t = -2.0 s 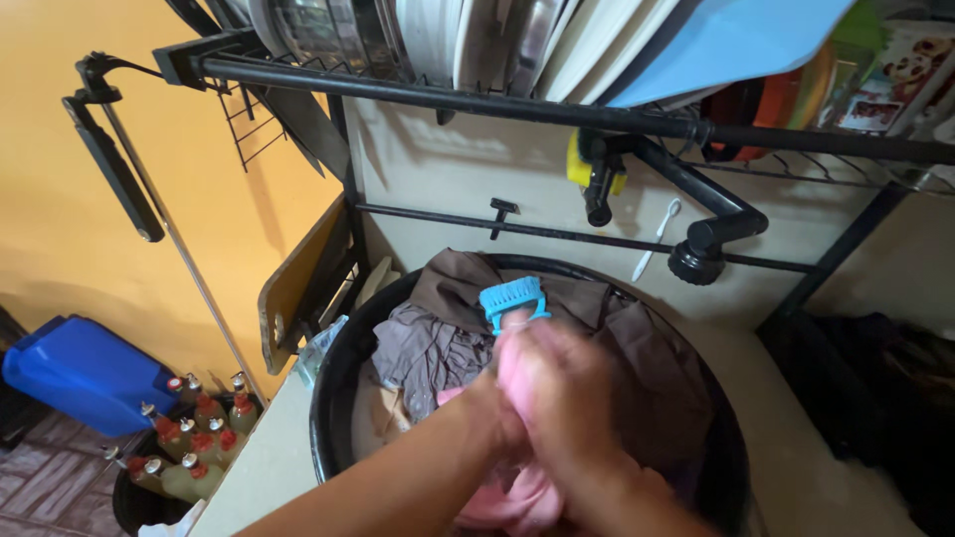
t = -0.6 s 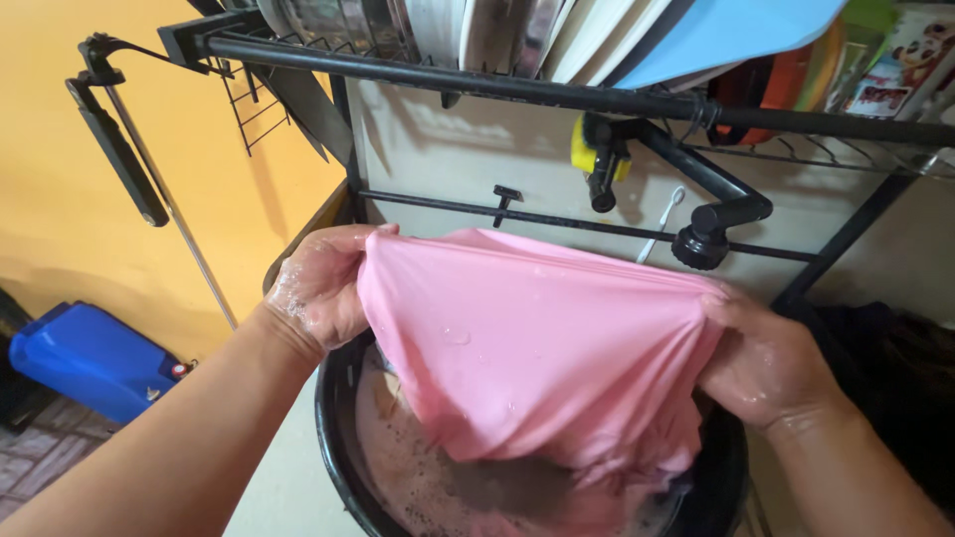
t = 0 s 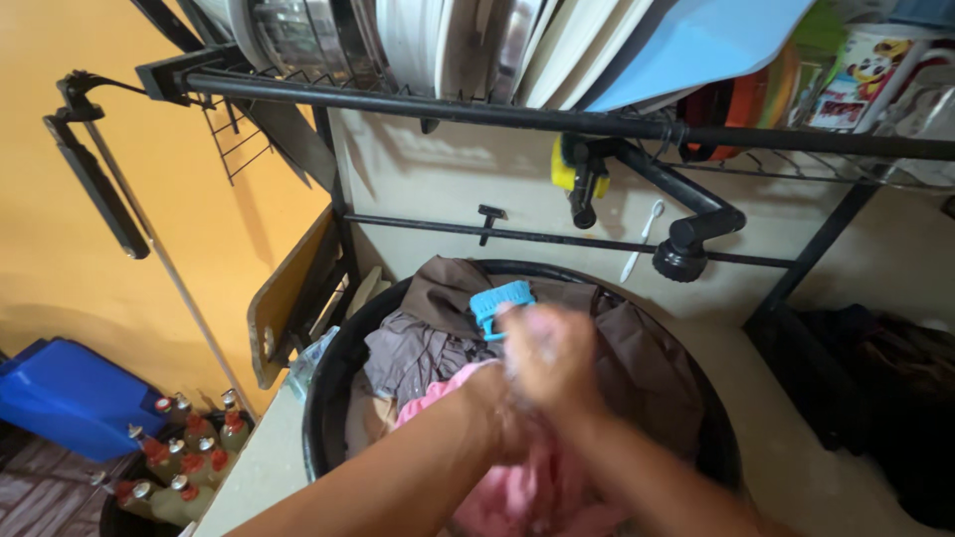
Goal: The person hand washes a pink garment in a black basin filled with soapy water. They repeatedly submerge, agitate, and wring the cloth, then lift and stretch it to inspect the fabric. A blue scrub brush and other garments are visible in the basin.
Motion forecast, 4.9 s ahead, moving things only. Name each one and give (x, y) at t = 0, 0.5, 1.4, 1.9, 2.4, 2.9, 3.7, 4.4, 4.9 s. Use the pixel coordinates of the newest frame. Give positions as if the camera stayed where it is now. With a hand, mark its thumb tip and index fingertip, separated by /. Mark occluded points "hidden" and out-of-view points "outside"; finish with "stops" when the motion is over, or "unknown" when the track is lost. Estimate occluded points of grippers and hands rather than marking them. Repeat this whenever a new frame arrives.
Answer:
pink garment: (507, 470) (502, 457) (502, 455) (508, 492) (524, 447) (534, 364) (546, 378) (530, 482) (508, 373)
left hand: (549, 339)/(587, 365) (502, 403)/(492, 410) (488, 383)/(493, 390) (550, 363)/(567, 365) (544, 364)/(550, 368) (504, 248)/(510, 246) (440, 252)/(478, 273) (540, 333)/(560, 343) (506, 269)/(524, 255)
right hand: (493, 312)/(506, 350) (520, 444)/(518, 397) (532, 478)/(523, 457) (507, 323)/(497, 355) (534, 365)/(529, 357) (594, 360)/(565, 363) (649, 327)/(603, 325) (486, 337)/(495, 365) (546, 416)/(564, 364)

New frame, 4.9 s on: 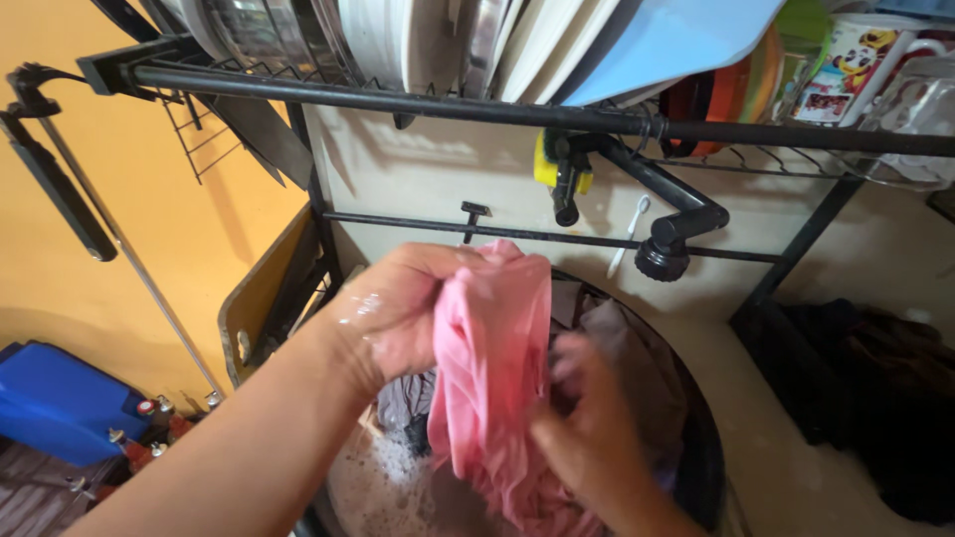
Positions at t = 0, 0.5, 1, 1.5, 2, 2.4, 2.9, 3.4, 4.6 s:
pink garment: (492, 373) (528, 380) (528, 451) (508, 413) (511, 417) (509, 411) (486, 426) (493, 381) (504, 445)
left hand: (487, 265)/(507, 250) (447, 260)/(504, 276) (531, 337)/(551, 347) (424, 309)/(450, 328) (350, 313)/(348, 300) (375, 296)/(385, 269) (391, 338)/(404, 342) (343, 237)/(362, 249) (485, 512)/(496, 528)
right hand: (534, 416)/(553, 363) (664, 330)/(621, 325) (502, 299)/(508, 327) (633, 312)/(603, 329) (674, 332)/(659, 320) (652, 322)/(634, 308) (517, 404)/(515, 352) (639, 300)/(604, 303) (525, 503)/(516, 476)

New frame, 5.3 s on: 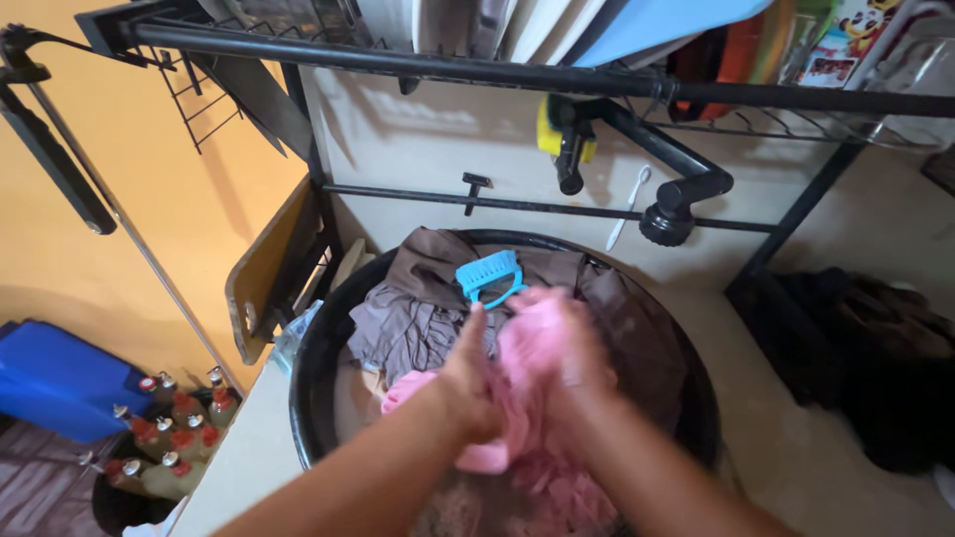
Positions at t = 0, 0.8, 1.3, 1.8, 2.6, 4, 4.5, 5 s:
pink garment: (525, 403) (482, 435) (531, 383) (502, 441) (473, 320) (487, 351) (506, 345) (483, 391)
left hand: (476, 297)/(546, 333) (514, 389)/(528, 384) (487, 291)/(542, 309) (541, 376)/(554, 376) (355, 133)/(408, 158) (362, 236)/(368, 232) (377, 223)/(371, 214) (476, 231)/(495, 217)
right hand: (553, 292)/(533, 291) (498, 392)/(504, 384) (575, 278)/(547, 272) (476, 318)/(483, 336) (619, 363)/(584, 364) (656, 275)/(643, 269) (678, 272)/(668, 264) (514, 323)/(518, 271)

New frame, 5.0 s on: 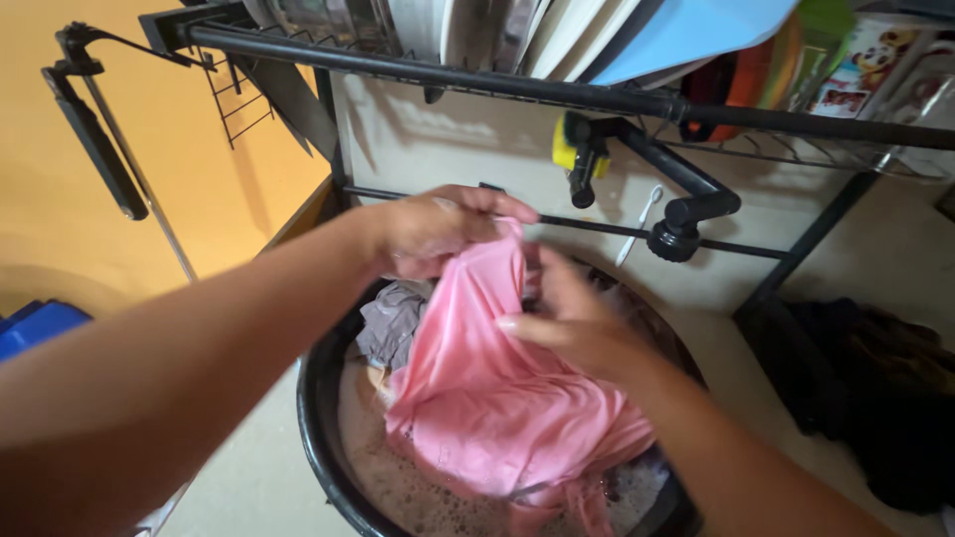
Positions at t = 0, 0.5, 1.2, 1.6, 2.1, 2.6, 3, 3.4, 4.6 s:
pink garment: (500, 388) (526, 406) (500, 340) (522, 341) (543, 334) (528, 327) (517, 394) (518, 401) (463, 410)
left hand: (502, 233)/(521, 222) (482, 314)/(469, 316) (371, 189)/(361, 211) (350, 159)/(379, 176) (406, 267)/(425, 268) (359, 250)/(371, 249) (509, 315)/(525, 326) (490, 442)/(480, 443) (550, 326)/(585, 356)
right hand: (533, 326)/(539, 277) (543, 296)/(545, 289) (701, 335)/(687, 333) (771, 263)/(751, 263) (738, 282)/(688, 294) (733, 256)/(682, 274) (599, 310)/(586, 311) (505, 480)/(507, 414) (548, 294)/(529, 325)

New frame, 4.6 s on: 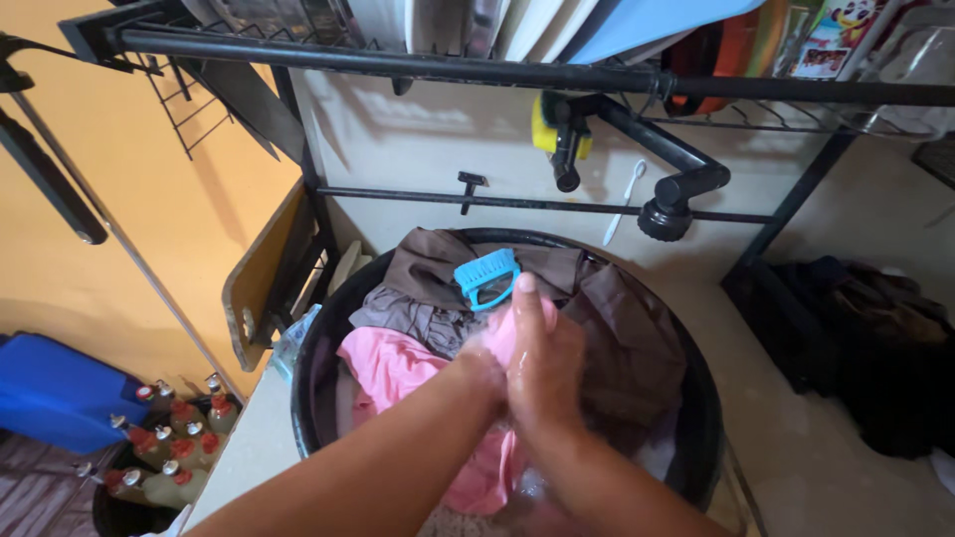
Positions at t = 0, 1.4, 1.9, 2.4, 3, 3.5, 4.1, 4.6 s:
pink garment: (455, 410) (482, 409) (509, 393) (494, 341) (472, 422) (495, 395) (508, 397) (468, 443)
left hand: (539, 315)/(576, 343) (538, 320)/(568, 347) (475, 281)/(520, 318) (469, 242)/(517, 247) (528, 288)/(568, 314) (475, 268)/(493, 306) (466, 281)/(544, 352) (488, 288)/(531, 329)
right hand: (535, 284)/(517, 317) (465, 332)/(473, 335) (515, 324)/(502, 322) (533, 411)/(549, 409) (511, 287)/(496, 320) (531, 303)/(539, 289) (533, 267)/(498, 280) (451, 317)/(464, 349)

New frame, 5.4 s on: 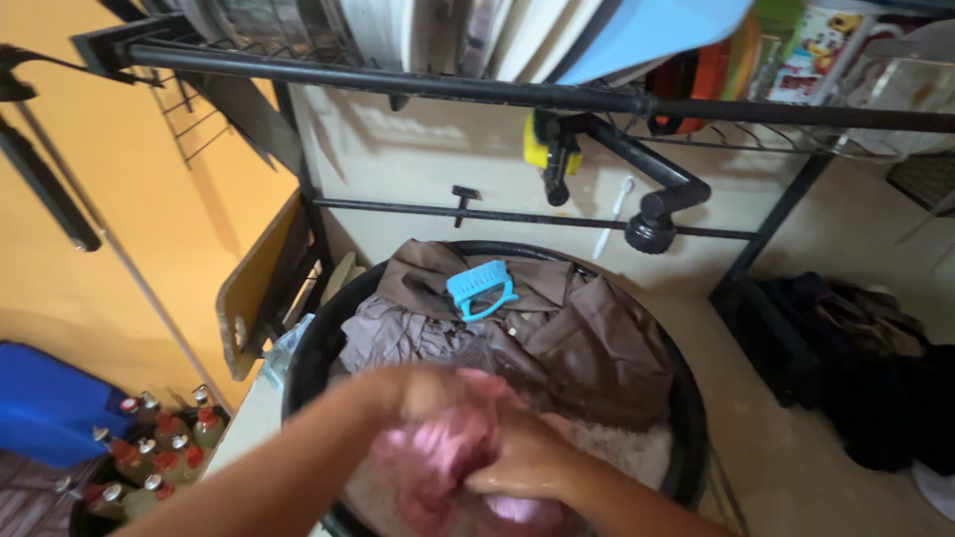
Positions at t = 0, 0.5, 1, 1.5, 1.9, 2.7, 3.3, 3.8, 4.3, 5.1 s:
pink garment: (463, 440) (501, 415) (483, 465) (519, 406) (506, 456) (471, 359) (430, 325) (487, 429) (452, 460) (476, 454)
left hand: (496, 394)/(493, 409) (487, 313)/(543, 354) (506, 350)/(527, 380) (498, 407)/(483, 399) (514, 324)/(546, 351) (459, 275)/(466, 259) (319, 135)/(340, 128) (465, 324)/(524, 358) (490, 357)/(524, 370) (499, 343)/(542, 359)
right hand: (475, 464)/(464, 450) (518, 310)/(501, 311) (466, 342)/(471, 354) (565, 305)/(533, 312) (483, 299)/(483, 329) (479, 467)/(484, 447) (598, 351)/(581, 348) (530, 315)/(521, 339) (477, 328)/(485, 366) (492, 348)/(496, 371)

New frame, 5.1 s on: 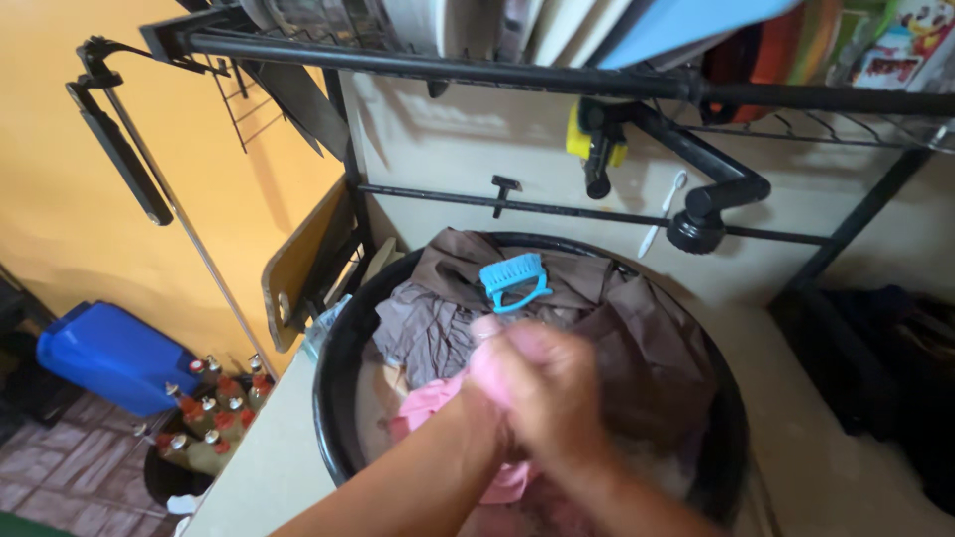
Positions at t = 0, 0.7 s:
pink garment: (485, 433) (499, 378)
left hand: (519, 325)/(562, 344) (455, 333)/(466, 341)
right hand: (508, 328)/(511, 352) (568, 283)/(570, 295)

